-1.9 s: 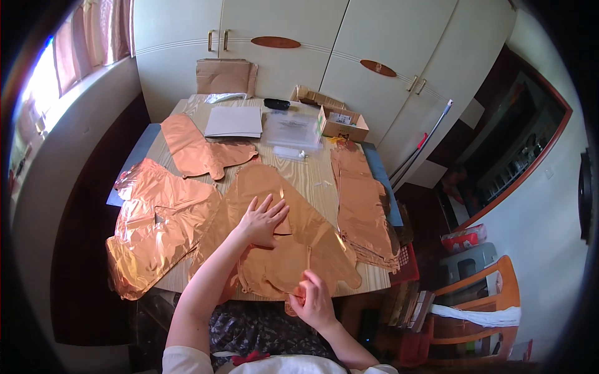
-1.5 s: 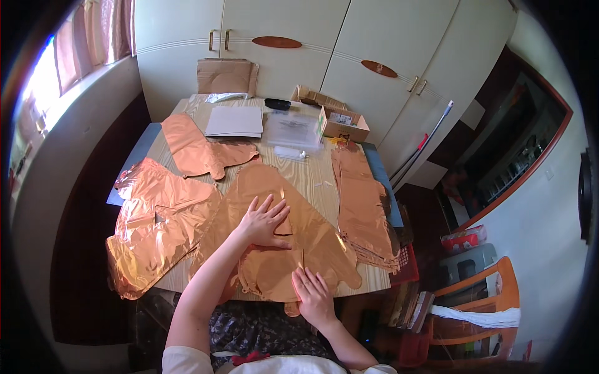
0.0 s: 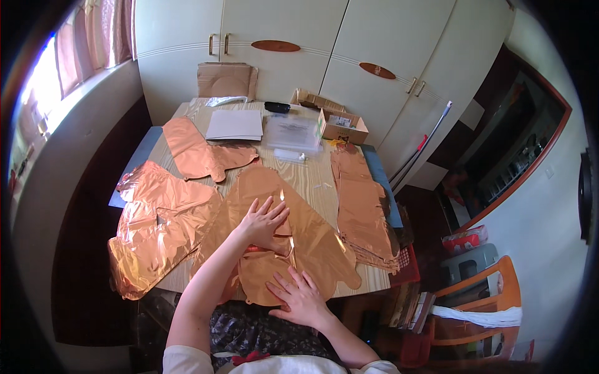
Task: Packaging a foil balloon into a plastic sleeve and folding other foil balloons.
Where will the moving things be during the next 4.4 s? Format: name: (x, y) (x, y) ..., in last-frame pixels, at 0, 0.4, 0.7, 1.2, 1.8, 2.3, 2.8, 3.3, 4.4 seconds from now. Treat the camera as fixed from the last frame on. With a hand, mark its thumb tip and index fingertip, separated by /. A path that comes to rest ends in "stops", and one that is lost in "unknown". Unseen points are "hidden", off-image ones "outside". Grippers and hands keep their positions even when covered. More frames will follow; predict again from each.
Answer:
right hand: (272, 308)/(268, 282) (294, 276)/(290, 264) (293, 281)/(291, 265) (294, 287)/(289, 252) (295, 295)/(290, 250) (296, 299)/(291, 255) (308, 321)/(300, 302) (318, 303)/(310, 307) (292, 309)/(291, 302)

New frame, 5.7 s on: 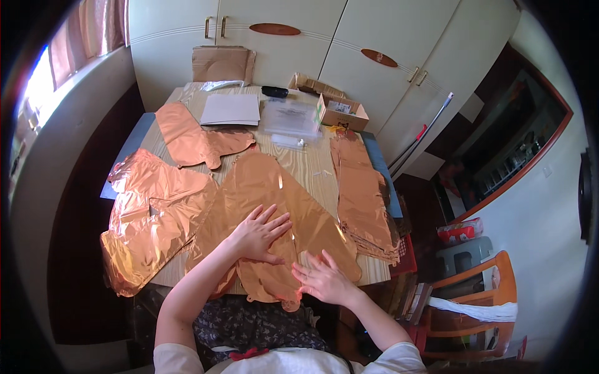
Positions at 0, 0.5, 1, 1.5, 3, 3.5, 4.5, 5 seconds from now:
rose gold foil balloon: (274, 230) (274, 228) (273, 229) (270, 229) (261, 229) (259, 228) (267, 230) (268, 233)
right hand: (300, 294)/(293, 270) (305, 298)/(301, 294) (310, 285)/(308, 271) (300, 274)/(300, 248) (275, 212)/(275, 198) (274, 213)/(275, 199) (290, 284)/(288, 268) (297, 295)/(291, 287)

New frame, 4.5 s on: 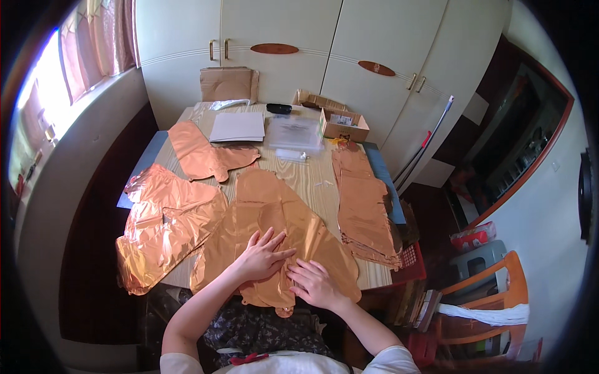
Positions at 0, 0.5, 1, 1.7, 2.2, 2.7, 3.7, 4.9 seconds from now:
left hand: (282, 264)/(293, 249) (287, 267)/(293, 249) (288, 268)/(293, 249) (283, 259)/(284, 243) (278, 243)/(269, 249) (271, 241)/(265, 241) (277, 232)/(271, 222) (287, 212)/(279, 211)
right hand: (291, 287)/(289, 273) (297, 298)/(292, 291) (342, 275)/(356, 268) (297, 279)/(302, 281) (261, 290)/(266, 283) (311, 266)/(298, 257) (311, 269)/(301, 263) (309, 272)/(302, 268)

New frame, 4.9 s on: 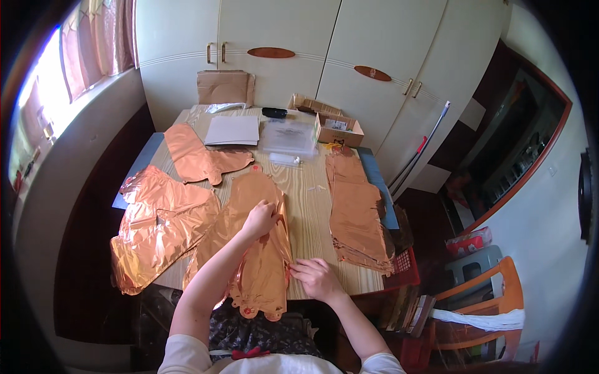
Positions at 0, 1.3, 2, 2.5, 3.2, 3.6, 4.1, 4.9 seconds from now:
left hand: (279, 215)/(272, 215) (290, 257)/(288, 228) (291, 235)/(281, 195) (292, 252)/(282, 213) (290, 252)/(281, 213) (292, 249)/(279, 210) (286, 233)/(275, 191) (275, 198)/(261, 169)

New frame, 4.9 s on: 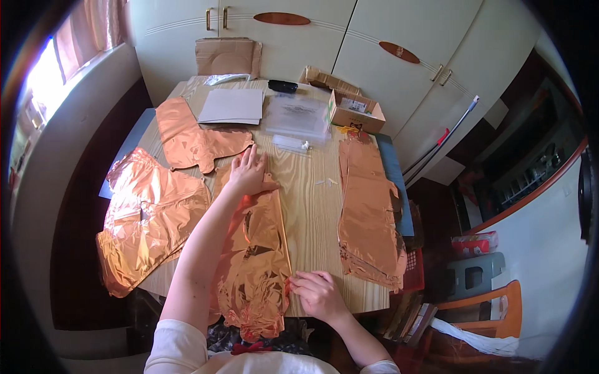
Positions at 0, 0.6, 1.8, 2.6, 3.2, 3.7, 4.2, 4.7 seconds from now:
rose gold foil balloon: (255, 243) (251, 252) (263, 249) (264, 253) (265, 250) (265, 249) stops
left hand: (276, 188)/(262, 153) (226, 234)/(224, 208) (244, 267)/(240, 237) (240, 265)/(238, 237) (240, 260)/(239, 232) (242, 257)/(241, 231) (249, 258)/(251, 233) (250, 257)/(252, 232)
right hand: (298, 290)/(294, 288) (304, 290)/(299, 289) (295, 261)/(304, 235) (307, 315)/(303, 322) (307, 316)/(303, 324) (305, 315)/(300, 321) (312, 315)/(302, 320) (300, 234)/(304, 213)

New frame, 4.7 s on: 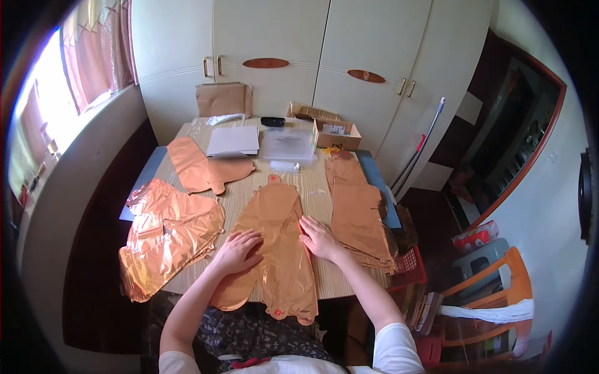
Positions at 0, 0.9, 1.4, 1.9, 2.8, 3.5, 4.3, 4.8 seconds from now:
left hand: (261, 257)/(260, 237) (250, 259)/(248, 237) (220, 302)/(222, 302) (293, 295)/(286, 287) (291, 283)/(290, 272) (273, 245)/(264, 218) (263, 225)/(253, 197) (273, 253)/(266, 218)
right hand: (300, 236)/(301, 219) (289, 249)/(290, 226) (290, 257)/(292, 227) (292, 252)/(291, 226) (290, 258)/(283, 232) (290, 258)/(283, 245) stops

